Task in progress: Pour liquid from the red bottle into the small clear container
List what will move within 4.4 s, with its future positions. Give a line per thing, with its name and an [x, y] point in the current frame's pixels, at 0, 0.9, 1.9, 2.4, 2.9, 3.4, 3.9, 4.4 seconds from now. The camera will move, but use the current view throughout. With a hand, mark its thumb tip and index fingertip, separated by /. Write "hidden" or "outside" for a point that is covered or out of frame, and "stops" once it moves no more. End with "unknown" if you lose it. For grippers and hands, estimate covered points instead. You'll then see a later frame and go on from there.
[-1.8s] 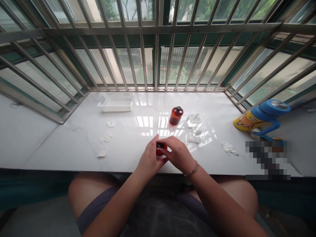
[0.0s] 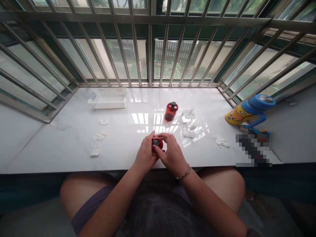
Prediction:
red bottle with white label: [157, 145] [157, 146] [176, 128] [177, 127] [176, 125] [175, 122] [173, 120] [172, 110]
dark red translucent bottle: [171, 111] [171, 111] [171, 111] [169, 111] [156, 121] [133, 154] [128, 153] [129, 152]
black bottle cap: [173, 104] [173, 104] [173, 104] [173, 104] [158, 115] [134, 151] [129, 149] [130, 149]
left hand: [159, 148]/[154, 132] [161, 149]/[154, 132] [123, 167]/[121, 158] [122, 170]/[124, 166] [127, 166]/[129, 158] [139, 158]/[129, 145] [135, 156]/[125, 145] [135, 157]/[125, 146]
right hand: [157, 146]/[157, 137] [160, 146]/[159, 137] [178, 124]/[181, 117] [175, 106]/[173, 101] [158, 118]/[157, 117] [160, 127]/[154, 123] [177, 114]/[175, 114] [192, 104]/[187, 102]

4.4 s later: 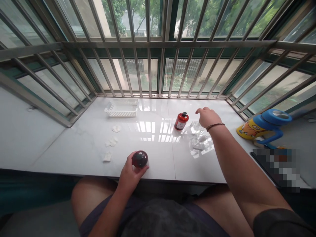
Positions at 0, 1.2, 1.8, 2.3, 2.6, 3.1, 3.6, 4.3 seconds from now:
dark red translucent bottle: [140, 160] [140, 159] [140, 159] [136, 150] stops
small clear square container: [197, 127] [163, 147] [163, 148] [163, 148] [163, 147] [164, 160] stops
clear square container with lid: [198, 142] [198, 142] [201, 139] [199, 131] stops
black bottle cap: [141, 157] [141, 156] [140, 155] [135, 147] stops
left hand: [145, 165]/[136, 153] [146, 164]/[136, 152] [146, 164]/[136, 151] [143, 154]/[129, 142] [153, 168]/[136, 156] [167, 166]/[162, 149] [167, 167]/[165, 156] [168, 167]/[163, 159]
right hand: [202, 116]/[196, 113] [169, 144]/[165, 139] [205, 132]/[204, 130] [174, 142]/[174, 134] [161, 148]/[162, 138] [165, 158]/[166, 153] [184, 154]/[185, 149] [177, 161]/[176, 156]

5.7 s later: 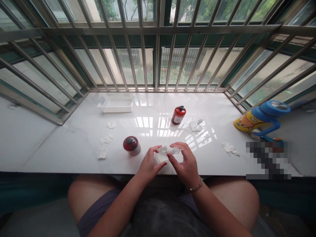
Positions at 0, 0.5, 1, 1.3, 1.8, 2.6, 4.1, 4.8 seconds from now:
small translucent lid: [174, 151] [172, 152] [173, 153] [179, 150] [228, 148] [222, 152] stops
left hand: [165, 162]/[159, 152] [165, 162]/[159, 152] [166, 162]/[159, 152] [165, 163]/[159, 152] [164, 162]/[159, 151] [164, 165]/[157, 147] [99, 144]/[102, 144] [117, 125]/[117, 127]
right hand: [170, 154]/[171, 148] [169, 156]/[170, 148] [168, 156]/[170, 149] [176, 153]/[179, 146] [222, 147]/[227, 141] [229, 154]/[225, 147] [191, 157]/[188, 153] [202, 156]/[206, 153]

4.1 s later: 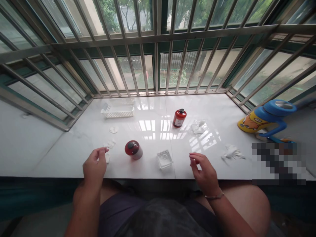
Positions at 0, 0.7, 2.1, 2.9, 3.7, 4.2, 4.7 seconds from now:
round white cotton pad: [114, 130] [117, 131] [171, 145] [182, 143] [168, 138] [171, 134] [132, 131]
left hand: [102, 149]/[106, 148] [119, 130]/[119, 131] [141, 138]/[143, 135] [161, 177]/[166, 165] stops
right hand: [193, 160]/[190, 157] [205, 160]/[208, 156] [199, 158]/[197, 154] [189, 148]/[180, 143] [175, 140]/[167, 138] [177, 138]/[169, 135] [137, 135]/[134, 133]

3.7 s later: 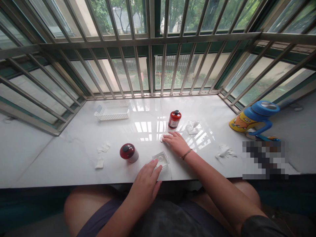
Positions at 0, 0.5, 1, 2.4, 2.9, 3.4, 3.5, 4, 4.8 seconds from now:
dark red translucent bottle: [129, 153] [129, 153] [129, 153] [128, 152] [139, 157] [159, 179] [158, 180] [153, 183] [152, 182]
small clear square container: [161, 161] [161, 161] [161, 161] [168, 157] [185, 152] stops
black bottle cap: [126, 149] [126, 149] [126, 149] [126, 149] [138, 153] [170, 176] [168, 177] [164, 180] [163, 180]
round white cotton pad: [163, 140] [167, 136] [127, 134] [113, 135] stops
left hand: [157, 180]/[163, 167] [157, 181]/[163, 167] [158, 182]/[162, 168] [136, 155]/[119, 143] [148, 160]/[137, 148] [157, 182]/[158, 167] [155, 184]/[158, 169] [153, 188]/[156, 171] [151, 187]/[154, 170]
right hand: [170, 141]/[163, 140] [173, 140]/[165, 137] [132, 137]/[129, 135] [166, 165]/[167, 148] [182, 157]/[185, 144] [162, 178]/[168, 177] [162, 177]/[166, 179] [163, 186]/[161, 180] [162, 188]/[157, 174]

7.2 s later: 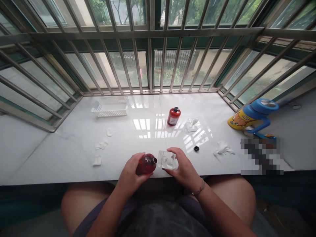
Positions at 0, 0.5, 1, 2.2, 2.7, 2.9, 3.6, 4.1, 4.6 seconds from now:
right hand: [165, 166]/[168, 151] [167, 165]/[165, 150] [168, 166]/[163, 150] [168, 165]/[161, 149] [169, 165]/[160, 148] stops

